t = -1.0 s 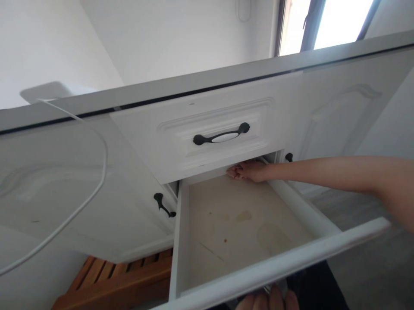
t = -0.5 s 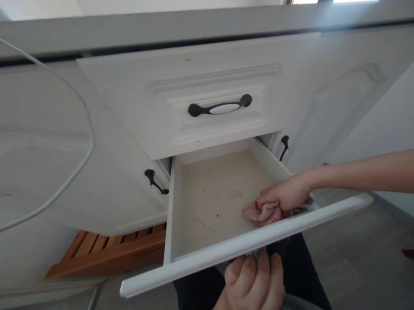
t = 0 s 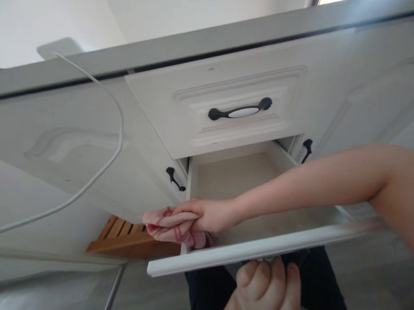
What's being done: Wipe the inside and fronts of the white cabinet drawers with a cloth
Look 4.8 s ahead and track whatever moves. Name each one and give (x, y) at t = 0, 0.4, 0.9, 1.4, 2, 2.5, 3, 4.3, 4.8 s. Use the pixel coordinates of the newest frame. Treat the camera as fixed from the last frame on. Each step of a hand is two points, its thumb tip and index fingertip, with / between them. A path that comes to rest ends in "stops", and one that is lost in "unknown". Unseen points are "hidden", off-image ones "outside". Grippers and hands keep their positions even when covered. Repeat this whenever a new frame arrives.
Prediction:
pink patterned cloth: (173, 227) (172, 240) (202, 236) (253, 220) (241, 227) (304, 217) (309, 204) hidden hidden
white drawer with stained base: (246, 228) (250, 229) (253, 229) (248, 231) (240, 217) (249, 220) (245, 218) (253, 221) (254, 209)
right hand: (193, 242)/(158, 234) (201, 250)/(170, 245) (223, 242)/(201, 236) (261, 215)/(245, 212) (262, 236)/(244, 236) (309, 226)/(303, 225) (311, 201)/(288, 206) unknown

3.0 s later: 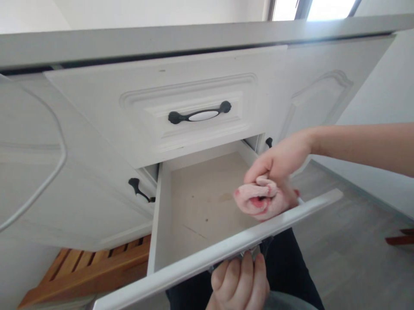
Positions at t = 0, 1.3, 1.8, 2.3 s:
white drawer with stained base: (217, 220) (224, 221) (224, 210) (224, 200)

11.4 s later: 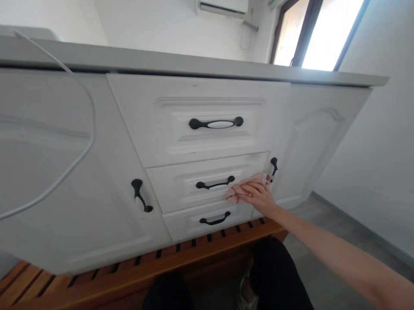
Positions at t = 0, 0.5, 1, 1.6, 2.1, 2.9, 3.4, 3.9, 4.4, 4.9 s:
pink patterned cloth: (247, 189) (256, 172) (246, 206) (252, 250) (252, 272) (274, 279) (196, 221) (178, 231) (183, 255) (181, 215)
white drawer with black handle: (213, 219) (213, 219) (213, 219) (214, 216) (217, 228) (222, 257) (223, 271) (222, 272) (224, 271) (220, 269)
right hand: (243, 198)/(238, 196) (253, 175)/(246, 171) (253, 211)/(243, 206) (258, 258)/(251, 245) (253, 265)/(247, 251) (267, 242)/(253, 228) (191, 220)/(188, 213) (177, 235)/(170, 222) (194, 252)/(184, 259) (183, 208)/(179, 213)

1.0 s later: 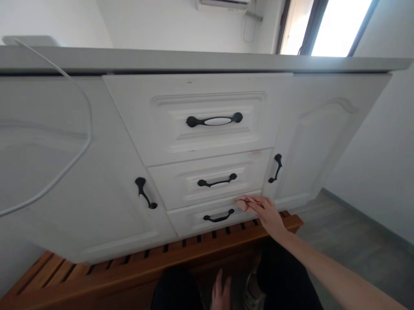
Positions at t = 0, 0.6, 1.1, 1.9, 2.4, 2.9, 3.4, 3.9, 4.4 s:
pink patterned cloth: (249, 203) (255, 247) (254, 268) (275, 277) (199, 218) (182, 226) (187, 250) (185, 211) (235, 199)
white drawer with black handle: (217, 214) (217, 213) (220, 224) (224, 252) (226, 266) (224, 267) (227, 266) (222, 264) (225, 261)
left hand: (230, 300)/(228, 277) (225, 226)/(227, 213) (234, 241)/(232, 230) (250, 299)/(247, 277) outside/(253, 298) outside/(253, 299) stops
right hand: (256, 208)/(246, 203) (261, 254)/(254, 241) (256, 262)/(250, 248) (268, 240)/(255, 225) (194, 216)/(191, 209) (182, 230)/(175, 218) (197, 246)/(188, 254) (187, 205)/(183, 209) (230, 199)/(230, 194)

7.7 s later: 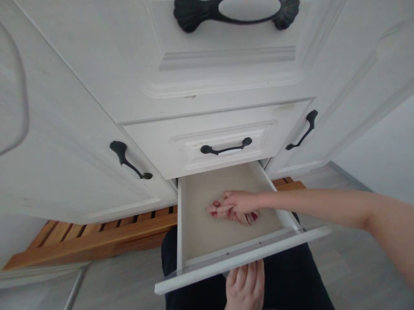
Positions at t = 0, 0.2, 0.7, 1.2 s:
pink patterned cloth: (230, 213) (221, 174) (230, 232) (233, 170)
right hand: (231, 213)/(216, 215) (224, 175)/(217, 171) (241, 234)/(229, 234) (231, 167)/(228, 168)

